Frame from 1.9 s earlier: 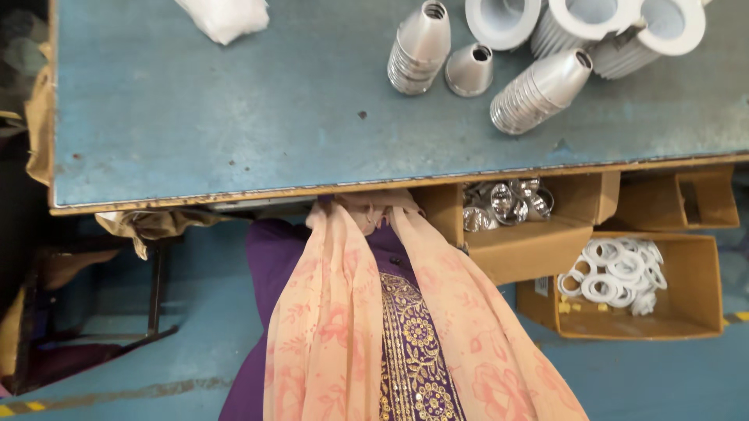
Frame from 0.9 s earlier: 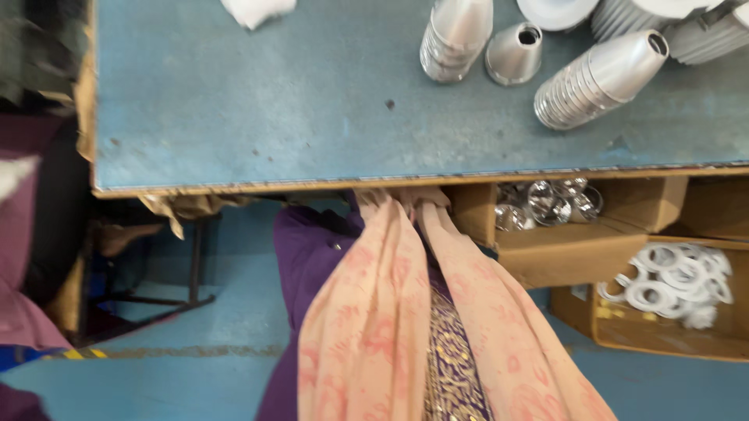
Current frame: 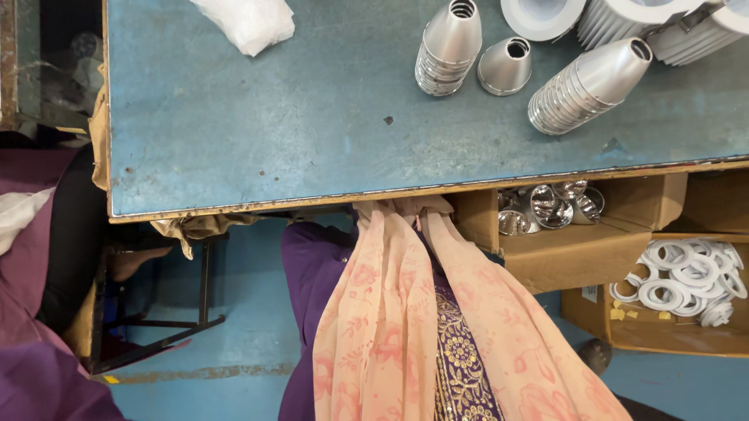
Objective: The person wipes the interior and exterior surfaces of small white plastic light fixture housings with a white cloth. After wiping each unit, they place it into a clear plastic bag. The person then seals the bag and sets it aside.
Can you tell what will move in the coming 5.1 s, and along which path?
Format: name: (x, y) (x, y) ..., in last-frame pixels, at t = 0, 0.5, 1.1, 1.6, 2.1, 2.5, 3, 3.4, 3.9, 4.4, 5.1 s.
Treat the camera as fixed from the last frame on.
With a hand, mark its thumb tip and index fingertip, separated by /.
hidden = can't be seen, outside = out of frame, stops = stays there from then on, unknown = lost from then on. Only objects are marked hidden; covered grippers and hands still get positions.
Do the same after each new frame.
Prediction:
stack of white plastic-wrapped discs: (248, 20) (248, 20) (248, 20) (269, 2) (373, 102) (382, 122) (386, 113) (383, 132) (359, 130) (357, 124) (367, 124)
small clear plastic bag: hidden hidden hidden hidden hidden hidden hidden hidden hidden (426, 141) (452, 138)
left hand: (245, 221)/(220, 193) (148, 183)/(73, 149) (283, 53)/outside (256, 10)/outside (328, 137)/(342, 111) (320, 134)/(316, 109) (374, 121)/(344, 65) (370, 130)/(365, 104) (337, 120)/(295, 90) (368, 156)/(374, 137) (360, 150)/(375, 135)
right hand: (433, 172)/(432, 165) (511, 126)/(509, 115) (427, 160)/(430, 159) (420, 162)/(423, 161) (421, 156)/(424, 155) (423, 152)/(434, 139) (403, 166)/(405, 134) (399, 170)/(401, 134) (421, 158)/(407, 142) (455, 127)/(447, 131) (488, 121)/(484, 122)

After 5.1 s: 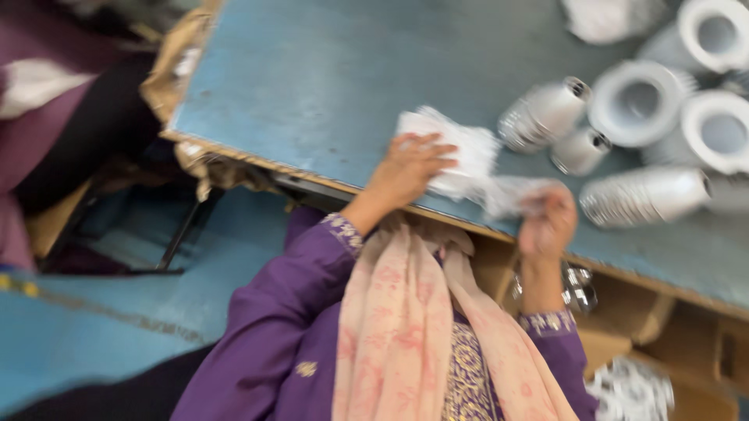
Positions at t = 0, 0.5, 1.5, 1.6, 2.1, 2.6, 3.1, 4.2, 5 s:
stack of white plastic-wrapped discs: (451, 152) (447, 149) (446, 152) (448, 153) (447, 157) (450, 155) (445, 152) (436, 158) (430, 154)
small clear plastic bag: (515, 196) (513, 194) (481, 197) (478, 198) (480, 203) (479, 212) (461, 209) (460, 209) (465, 200)
left hand: (436, 171)/(455, 164) (432, 173)/(448, 166) (437, 174)/(449, 163) (437, 175)/(449, 163) (436, 177)/(450, 166) (436, 179)/(447, 169) (432, 177)/(441, 167) (422, 188)/(436, 164) (414, 172)/(429, 164)
right hand: (555, 197)/(548, 196) (558, 203)/(545, 197) (496, 196)/(501, 181) (493, 197)/(496, 184) (498, 204)/(500, 186) (473, 215)/(485, 198) (463, 209)/(472, 198) (461, 210)/(466, 202) (477, 204)/(490, 182)

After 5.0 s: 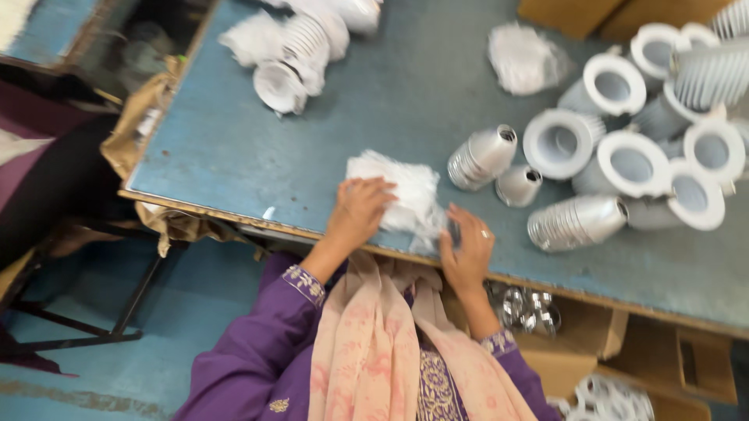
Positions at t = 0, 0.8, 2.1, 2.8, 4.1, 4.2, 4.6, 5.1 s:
stack of white plastic-wrapped discs: (396, 191) (393, 168) (402, 196) stops
small clear plastic bag: (431, 230) (426, 221) (438, 231) (436, 230) (448, 225) (451, 227) (433, 249) (580, 380)
clear round glass disc: hidden hidden hidden hidden (364, 173) (380, 175) (437, 186) (439, 191)
left hand: (382, 208)/(395, 199) (396, 206)/(410, 196) (427, 217)/(440, 206) (425, 222)/(424, 217) (346, 173)/(356, 161) (361, 176)/(371, 164) (427, 170)/(433, 167) (428, 174)/(431, 172)
right hand: (441, 234)/(450, 213) (424, 247)/(442, 214) (453, 233)/(456, 222) (455, 232)/(458, 225) (480, 218)/(480, 227) (481, 217)/(480, 224) (468, 242)/(461, 249) (623, 321)/(603, 323)

